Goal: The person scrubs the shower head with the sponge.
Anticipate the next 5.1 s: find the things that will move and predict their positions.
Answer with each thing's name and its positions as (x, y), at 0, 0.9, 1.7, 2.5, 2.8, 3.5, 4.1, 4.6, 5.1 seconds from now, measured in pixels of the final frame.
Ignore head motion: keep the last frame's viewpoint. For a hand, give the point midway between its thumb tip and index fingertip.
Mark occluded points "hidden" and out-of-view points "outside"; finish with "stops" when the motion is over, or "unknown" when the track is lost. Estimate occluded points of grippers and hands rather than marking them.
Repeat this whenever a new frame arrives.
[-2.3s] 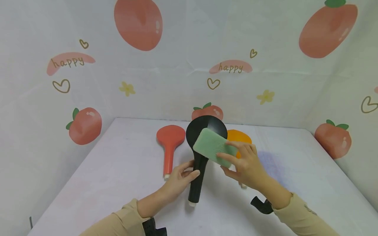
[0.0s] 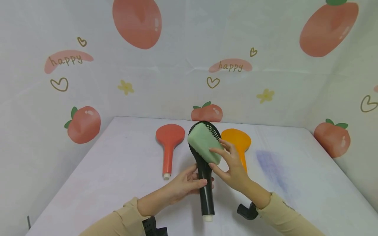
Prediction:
green sponge: (205, 144) (204, 145) (209, 137) (208, 143) (219, 136) (226, 138) (216, 155) stops
left hand: (207, 172) (204, 172) (205, 175) (204, 174) (203, 174) (201, 173) (200, 167) (200, 165) (195, 153)
right hand: (209, 159) (206, 159) (209, 151) (212, 156) (219, 150) (226, 152) (219, 168) stops

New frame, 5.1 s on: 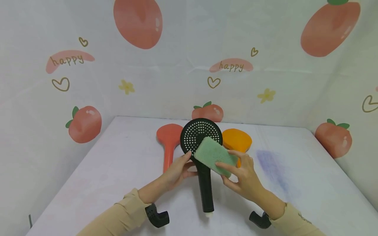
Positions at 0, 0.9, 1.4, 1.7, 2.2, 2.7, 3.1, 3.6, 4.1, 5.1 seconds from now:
black shower head: (198, 158) (196, 148) (197, 150) (196, 146) (196, 150) (194, 150) (194, 149) (190, 147) (192, 147) (188, 147)
green sponge: (215, 157) (212, 159) (211, 173) (211, 163) (209, 173) (213, 171) (216, 162) (211, 183) (206, 187) (207, 190)
left hand: (195, 153) (190, 151) (186, 146) (186, 145) (184, 146) (183, 145) (183, 146) (179, 142) (180, 143) (175, 144)
right hand: (219, 171) (217, 173) (218, 183) (217, 176) (215, 185) (221, 184) (223, 176) (219, 191) (214, 195) (216, 198)

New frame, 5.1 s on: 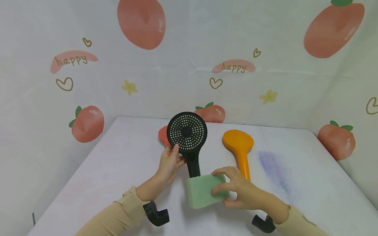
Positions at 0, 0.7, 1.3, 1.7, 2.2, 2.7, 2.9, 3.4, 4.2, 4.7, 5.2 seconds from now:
black shower head: (190, 147) (195, 149) (193, 146) (193, 148) (195, 148) (198, 148) (198, 148) (197, 148) (197, 145) (197, 149) (199, 144)
green sponge: (208, 191) (214, 159) (212, 181) (210, 186) (213, 179) (217, 157) (217, 157) (215, 162) (212, 165) (205, 195) (212, 165)
left hand: (176, 144) (184, 147) (189, 147) (194, 150) (197, 152) (198, 153) (197, 154) (193, 152) (190, 149) stops
right hand: (217, 199) (216, 173) (219, 194) (217, 197) (221, 191) (221, 171) (222, 171) (220, 175) (216, 179) (213, 203) (216, 180)

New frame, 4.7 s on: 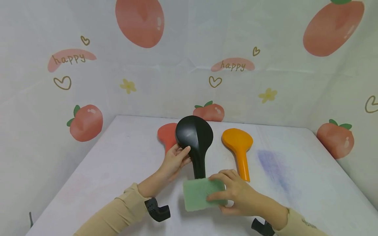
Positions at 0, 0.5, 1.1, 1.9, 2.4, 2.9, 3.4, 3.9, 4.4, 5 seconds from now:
black shower head: (196, 148) (198, 143) (198, 148) (195, 145) (196, 146) (193, 143) (194, 144) (187, 138) (192, 141) (182, 137)
green sponge: (204, 194) (211, 164) (209, 173) (209, 189) (212, 158) (211, 172) (212, 159) (213, 173) (214, 160) (217, 168)
left hand: (188, 146) (190, 147) (188, 147) (187, 143) (188, 146) (184, 143) (185, 143) (177, 138) (184, 142) (175, 137)
right hand: (212, 202) (215, 178) (214, 184) (217, 197) (216, 173) (217, 186) (216, 175) (218, 185) (216, 169) (220, 170)

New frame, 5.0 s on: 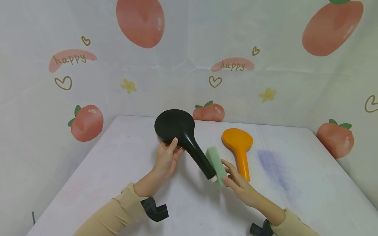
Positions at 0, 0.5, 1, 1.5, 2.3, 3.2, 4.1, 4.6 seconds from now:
black shower head: (182, 136) (178, 136) (177, 136) (177, 134) (183, 130) (201, 145) (205, 145) (205, 145)
green sponge: (217, 167) (220, 159) (208, 171) (221, 158) (215, 171) (236, 150) (244, 151) (244, 152)
left hand: (175, 136) (172, 135) (170, 137) (170, 135) (175, 133) (193, 142) stops
right hand: (220, 169) (220, 169) (210, 182) (223, 163) (220, 166) (242, 152) (249, 153) (248, 153)

